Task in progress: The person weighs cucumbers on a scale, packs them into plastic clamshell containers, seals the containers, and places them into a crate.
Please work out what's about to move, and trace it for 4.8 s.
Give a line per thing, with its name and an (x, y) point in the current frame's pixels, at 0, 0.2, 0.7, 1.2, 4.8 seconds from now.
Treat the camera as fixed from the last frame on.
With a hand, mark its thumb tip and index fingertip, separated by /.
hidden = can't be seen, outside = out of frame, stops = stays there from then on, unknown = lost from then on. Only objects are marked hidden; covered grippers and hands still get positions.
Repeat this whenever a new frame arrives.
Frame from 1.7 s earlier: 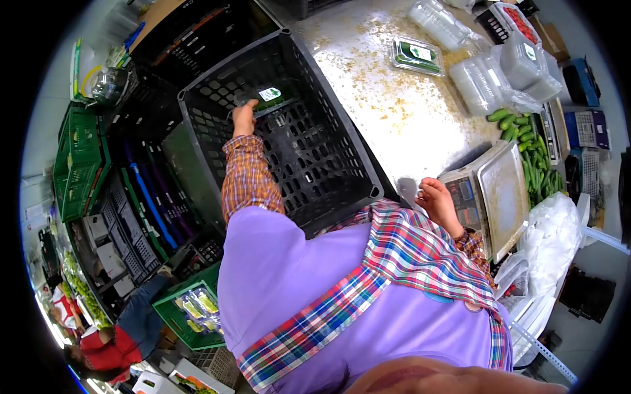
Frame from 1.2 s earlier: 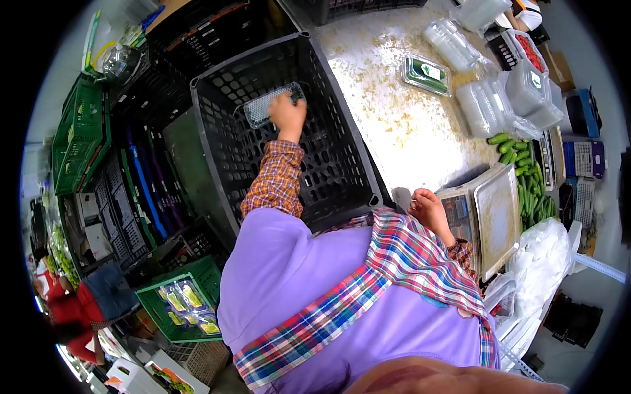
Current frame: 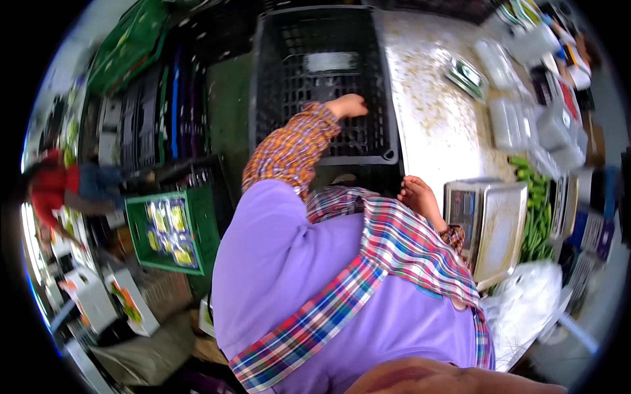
left hand: (366, 112)/(362, 109) (346, 93)/(341, 94) (459, 38)/(458, 38) (514, 115)/(514, 114) unknown
right hand: (408, 183)/(406, 178) (420, 177)/(418, 174) (452, 172)/(451, 169) (478, 218)/(477, 216) unknown

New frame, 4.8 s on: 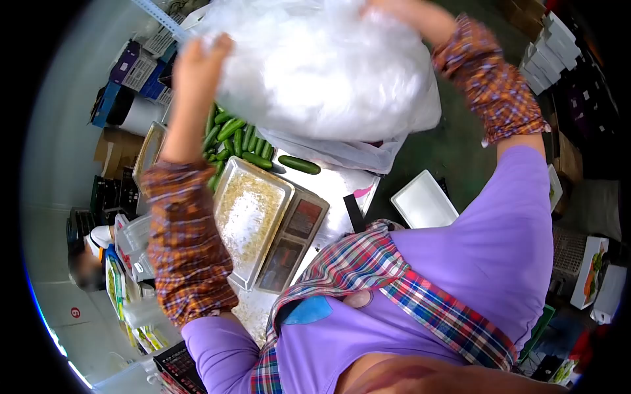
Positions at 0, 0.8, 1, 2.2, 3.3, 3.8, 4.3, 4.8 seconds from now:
large white plastic bag: hidden (294, 88) (294, 91) (339, 87) (329, 137) stops

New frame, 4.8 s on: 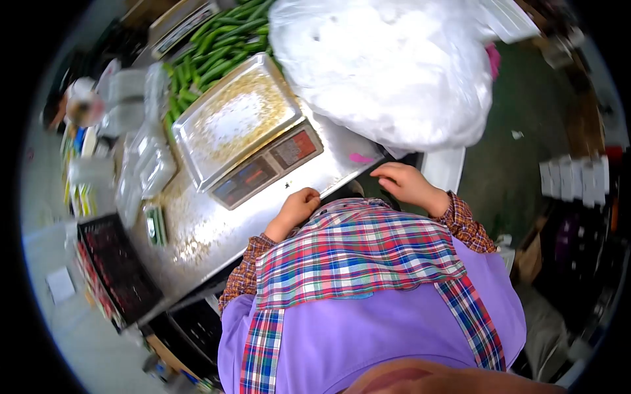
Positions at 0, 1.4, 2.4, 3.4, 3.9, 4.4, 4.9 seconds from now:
slender green cucumber: hidden hidden hidden hidden outside (256, 3) (208, 28)
left hand: (318, 199)/(317, 197) (209, 31)/(212, 28) (236, 5)/(234, 1) outside (254, 9)/(248, 7) (253, 11)/(245, 6) (203, 20)/(220, 20)
right hand: (384, 183)/(377, 176) (339, 140)/(336, 140) (350, 142)/(347, 141) (349, 135)/(347, 133) (343, 122)/(340, 121) (347, 138)/(345, 136) (340, 142)/(338, 142)

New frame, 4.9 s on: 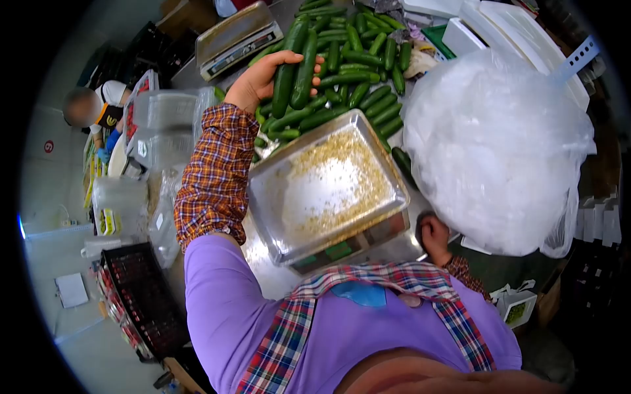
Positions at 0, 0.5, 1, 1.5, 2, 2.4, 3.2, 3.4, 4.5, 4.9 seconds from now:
long dark green cucumber: (288, 67) (268, 94) (254, 115) (245, 132) (238, 138) (237, 140) (215, 121) (282, 159) (319, 180) (319, 180)
slender green cucumber: (306, 69) (280, 94) (264, 111) (253, 123) (253, 121) (252, 123) (251, 140) stops
lighter green cucumber: hidden hidden hidden (360, 6) (364, 3) outside (226, 43) (218, 64) (307, 159) (314, 151)
left hand: (301, 57)/(320, 60) (245, 97)/(236, 97) (251, 130)/(238, 127) (258, 135)/(238, 126) (259, 132)/(238, 118) (259, 132)/(238, 118) (236, 114)/(223, 117) (297, 163)/(278, 152) (281, 338)/(269, 334) (270, 332)/(258, 327)
right hand: (427, 224)/(425, 224) (433, 229)/(430, 228) (262, 90)/(262, 89) (365, 13)/(364, 13) (364, 8)/(374, 8) (363, 2)/outside (247, 36)/(238, 41) (227, 55)/(216, 55) (329, 172)/(313, 166) (315, 162)/(306, 154)

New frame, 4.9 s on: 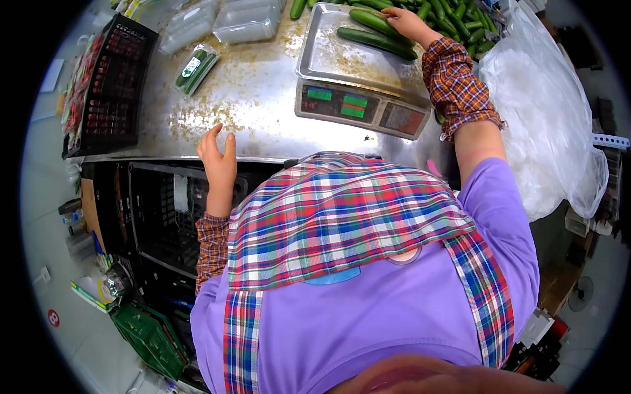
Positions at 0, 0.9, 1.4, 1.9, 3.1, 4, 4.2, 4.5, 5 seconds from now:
lighter green cucumber: (376, 23) (363, 15) outside outside outside hidden hidden hidden hidden
left hand: (232, 137)/(221, 127) (252, 126)/(248, 116) (256, 109)/(254, 101) (259, 101)/(258, 96) (260, 99)/(257, 98) (261, 113)/(255, 108) (264, 88)/(260, 90) (259, 102)/(255, 101) (261, 92)/(259, 91)
right hand: (387, 17)/(381, 10) (383, 16)/(388, 9) outside outside outside outside outside outside (396, 1)/(402, 0)

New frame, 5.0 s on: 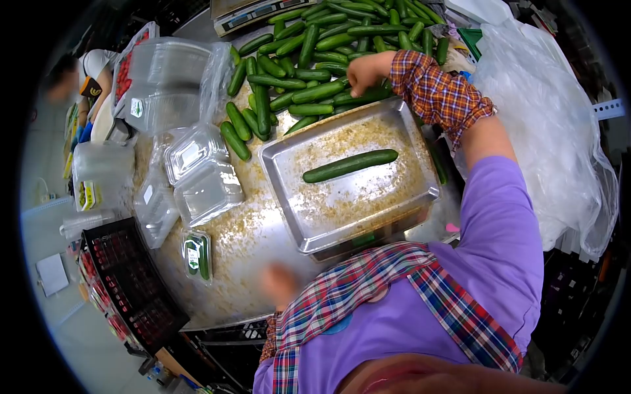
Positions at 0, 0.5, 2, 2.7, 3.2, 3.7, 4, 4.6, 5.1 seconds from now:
slender green cucumber: (262, 109) (262, 109) (262, 109) (262, 109) (262, 109) (263, 124) (282, 135) (352, 226) (352, 226)
medium green cucumber: hidden (345, 51) (344, 158) (349, 175) (349, 95) hidden hidden hidden hidden
left hand: (281, 268)/(278, 268) (281, 268)/(280, 268) (280, 275)/(280, 276) (283, 282)/(281, 281) (282, 282)/(281, 282) (283, 280)/(281, 280) (283, 282)/(282, 282) (283, 277)/(281, 276) (274, 269)/(271, 266)
right hand: (353, 95)/(357, 84) (346, 52)/(349, 50) (353, 158)/(340, 143) (356, 175)/(346, 153) (351, 87)/(350, 86) (260, 132)/(265, 104) (308, 135)/(297, 121) (377, 150)/(369, 129) (409, 159)/(402, 139)

